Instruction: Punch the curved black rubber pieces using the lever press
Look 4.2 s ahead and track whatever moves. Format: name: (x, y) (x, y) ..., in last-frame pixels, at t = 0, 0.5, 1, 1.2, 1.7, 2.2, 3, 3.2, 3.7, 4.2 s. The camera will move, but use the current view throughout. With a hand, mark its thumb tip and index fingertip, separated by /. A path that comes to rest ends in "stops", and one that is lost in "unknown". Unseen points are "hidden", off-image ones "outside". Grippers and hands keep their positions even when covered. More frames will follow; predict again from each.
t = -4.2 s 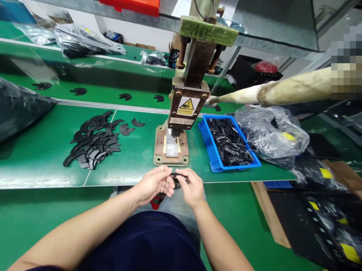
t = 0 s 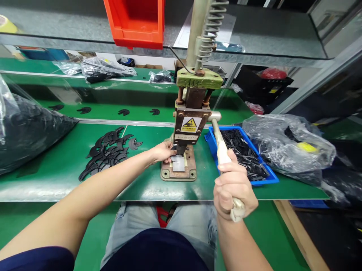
tape-wrapped press lever: hidden (223, 157) (223, 157) (223, 157) (222, 158) (222, 157) (236, 156) (277, 107) (296, 116) (296, 116)
narrow black strip: hidden (175, 153) (175, 153) (175, 153) (175, 153) (175, 153) (175, 153) (174, 154) (176, 181) (179, 182)
curved black rubber piece: (134, 144) (134, 144) (132, 144) (133, 143) (161, 154) (168, 153) (170, 155) (168, 156) (165, 177) (166, 178)
left hand: (180, 152)/(174, 150) (152, 152)/(154, 149) (127, 148)/(136, 142) (130, 144)/(134, 143) (166, 151)/(160, 154) (174, 151)/(167, 154) (176, 152)/(167, 156) (174, 153)/(165, 157) (174, 177)/(164, 180) (170, 170)/(164, 171)

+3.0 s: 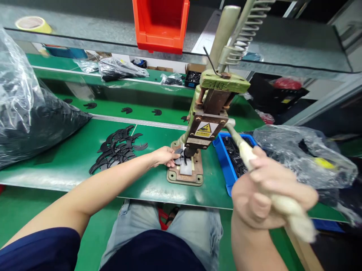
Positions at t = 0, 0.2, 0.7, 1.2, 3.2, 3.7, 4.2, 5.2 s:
tape-wrapped press lever: (257, 167) (307, 122) (330, 134) stops
narrow black strip: (185, 158) (184, 158) (187, 185) (191, 186) hidden hidden hidden hidden
curved black rubber piece: (179, 158) (178, 159) (178, 179) (178, 180) hidden hidden hidden hidden
left hand: (185, 156)/(175, 159) (183, 156)/(174, 160) (185, 181)/(174, 183) (181, 174)/(174, 174) (172, 176)/(166, 184) (172, 178)/(167, 184) stops
right hand: (260, 190)/(269, 179) (282, 144)/(326, 112) (182, 182)/(182, 180) (187, 186)/(184, 182) unknown

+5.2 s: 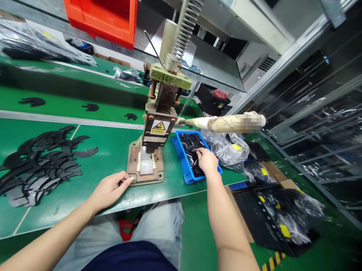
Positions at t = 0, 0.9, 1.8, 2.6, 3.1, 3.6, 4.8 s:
tape-wrapped press lever: (223, 123) (223, 123) (223, 123) (187, 154) (186, 153) (187, 155) hidden
narrow black strip: (196, 152) (151, 190) (140, 160) (145, 154) hidden hidden hidden
curved black rubber piece: (87, 154) (87, 154) (87, 154) (87, 154) (91, 149) (116, 146) (145, 153)
left hand: (132, 180)/(128, 185) (145, 194)/(146, 186) (139, 161)/(137, 160) (140, 156)/(142, 154) (90, 153)/(92, 147) (129, 152)/(117, 154) (147, 154)/(137, 155)
right hand: (195, 151)/(198, 150) (160, 181)/(158, 183) (204, 141)/(205, 132) (180, 177)/(181, 178) stops

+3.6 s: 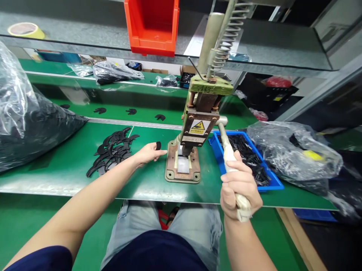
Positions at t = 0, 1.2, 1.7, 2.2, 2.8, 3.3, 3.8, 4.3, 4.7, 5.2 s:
tape-wrapped press lever: (231, 160) hidden hidden (229, 159) (230, 158) (230, 159) (229, 159) (228, 158) (228, 158) (285, 128)
curved black rubber piece: (158, 146) (183, 154) (182, 155) (179, 152) hidden hidden hidden hidden hidden hidden
curved black rubber piece: (134, 137) (134, 137) (134, 137) (134, 137) (134, 135) (154, 144) (167, 150) (175, 154) stops
left hand: (168, 152)/(158, 153) (183, 155)/(174, 156) (184, 154)/(175, 155) (184, 155)/(181, 155) (138, 139)/(135, 134) (155, 146)/(155, 146) (169, 152)/(165, 153) (178, 153)/(173, 154) stops

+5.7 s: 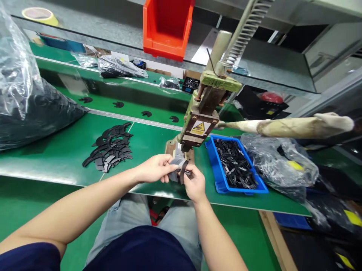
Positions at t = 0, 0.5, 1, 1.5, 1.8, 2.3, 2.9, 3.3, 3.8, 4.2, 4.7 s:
curved black rubber piece: (182, 174) (181, 174) (184, 174) (184, 184) (188, 184) (221, 143) hidden hidden hidden hidden hidden
curved black rubber piece: (176, 169) (175, 169) (180, 180) (185, 180) (188, 180) (222, 142) hidden hidden hidden hidden hidden
left hand: (182, 166)/(171, 169) (181, 165)/(173, 165) (185, 173)/(173, 177) (191, 173)/(178, 175) (192, 178)/(185, 178) (171, 172)/(165, 177) (170, 172)/(164, 177) (170, 174)/(165, 178) (171, 171)/(167, 175) (179, 182)/(186, 176) (182, 182)/(181, 183)
right hand: (181, 172)/(180, 169) (184, 176)/(181, 173) (186, 185)/(182, 180) (190, 186)/(187, 182) (196, 184)/(193, 180) (223, 137)/(225, 136) (233, 146)/(236, 143) (226, 163)/(229, 159) (225, 163)/(226, 164) (186, 182)/(188, 182) (185, 183)/(186, 184)

